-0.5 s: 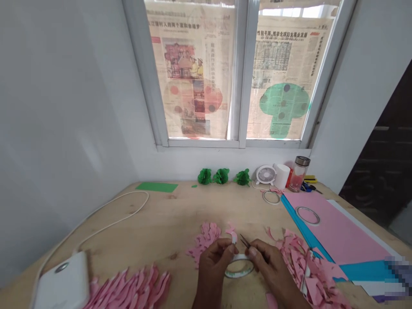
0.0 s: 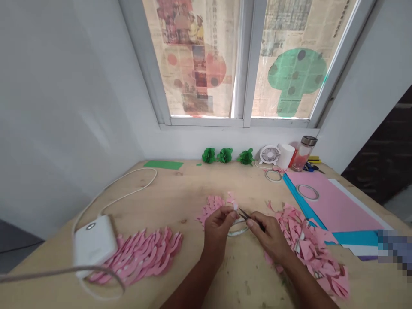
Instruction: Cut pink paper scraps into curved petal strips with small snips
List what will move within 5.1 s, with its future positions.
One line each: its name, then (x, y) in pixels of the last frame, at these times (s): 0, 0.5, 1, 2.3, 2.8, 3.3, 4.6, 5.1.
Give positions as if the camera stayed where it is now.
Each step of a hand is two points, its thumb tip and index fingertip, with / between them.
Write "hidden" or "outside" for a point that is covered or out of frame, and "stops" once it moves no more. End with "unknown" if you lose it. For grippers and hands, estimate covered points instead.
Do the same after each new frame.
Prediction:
curved pink paper strip: (234, 203) (237, 206) (240, 209) stops
left hand: (237, 214)/(236, 214) (240, 215)/(240, 218) (244, 219)/(242, 224) (244, 219)/(242, 223) (244, 220)/(243, 222) stops

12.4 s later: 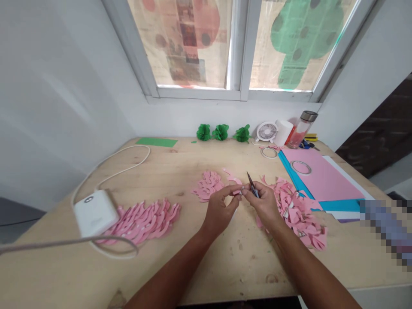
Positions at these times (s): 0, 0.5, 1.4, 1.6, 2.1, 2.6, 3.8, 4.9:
small thread snips: (253, 186) (253, 188) (252, 188) (251, 188) (246, 186) (244, 191) stops
thin white tape roll: (234, 211) (236, 214) (234, 213) (233, 213) (224, 215) (219, 211) (222, 209) (225, 208)
left hand: (240, 197)/(244, 188) (242, 197)/(243, 188) (241, 195)/(241, 195) (240, 194)/(239, 194) (236, 190)/(234, 192) (233, 189)/(232, 189) (234, 188)/(231, 190) (231, 187)/(229, 183)

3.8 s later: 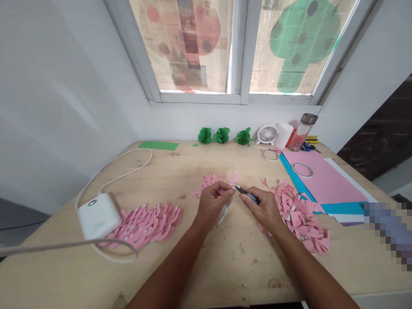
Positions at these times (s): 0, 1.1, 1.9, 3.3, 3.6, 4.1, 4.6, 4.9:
small thread snips: (246, 192) (245, 193) (250, 191) (271, 177) (270, 177) (246, 191) (241, 192) (240, 194)
curved pink paper strip: (234, 180) (231, 178) (230, 175) (255, 178) (253, 172) (226, 179) (221, 189) (221, 186)
thin white tape roll: (223, 212) (227, 211) (233, 203) (259, 202) (259, 201) (255, 196) (251, 191) (251, 191)
left hand: (236, 191)/(232, 193) (232, 189)/(231, 186) (236, 189)/(234, 181) (259, 188)/(263, 183) (255, 184)/(257, 179) (235, 191)/(234, 187) (227, 192)/(227, 189) (223, 189)/(226, 190)
right hand: (242, 196)/(245, 203) (240, 198)/(243, 197) (245, 195)/(247, 194) (271, 177)/(264, 185) (271, 177)/(264, 185) (241, 192)/(242, 196) (237, 197)/(238, 193) (236, 198)/(240, 195)

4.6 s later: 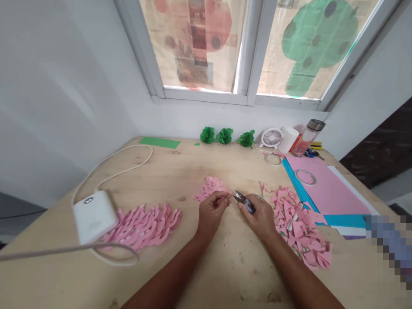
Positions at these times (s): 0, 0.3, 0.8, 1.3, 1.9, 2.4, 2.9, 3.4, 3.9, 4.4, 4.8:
curved pink paper strip: (223, 196) (224, 193) (225, 194) (225, 195) (227, 195) (231, 196) (230, 196) (230, 197) (229, 201) (234, 197) (239, 195)
left hand: (230, 199)/(230, 196) (227, 196)/(229, 197) (230, 199)/(231, 205) (228, 200)/(229, 204) (229, 200)/(229, 205) (235, 205)/(235, 209) (235, 205)/(236, 207) (236, 207)/(238, 209) (235, 207)/(236, 205) (237, 208)/(233, 203) (237, 206)/(234, 200)

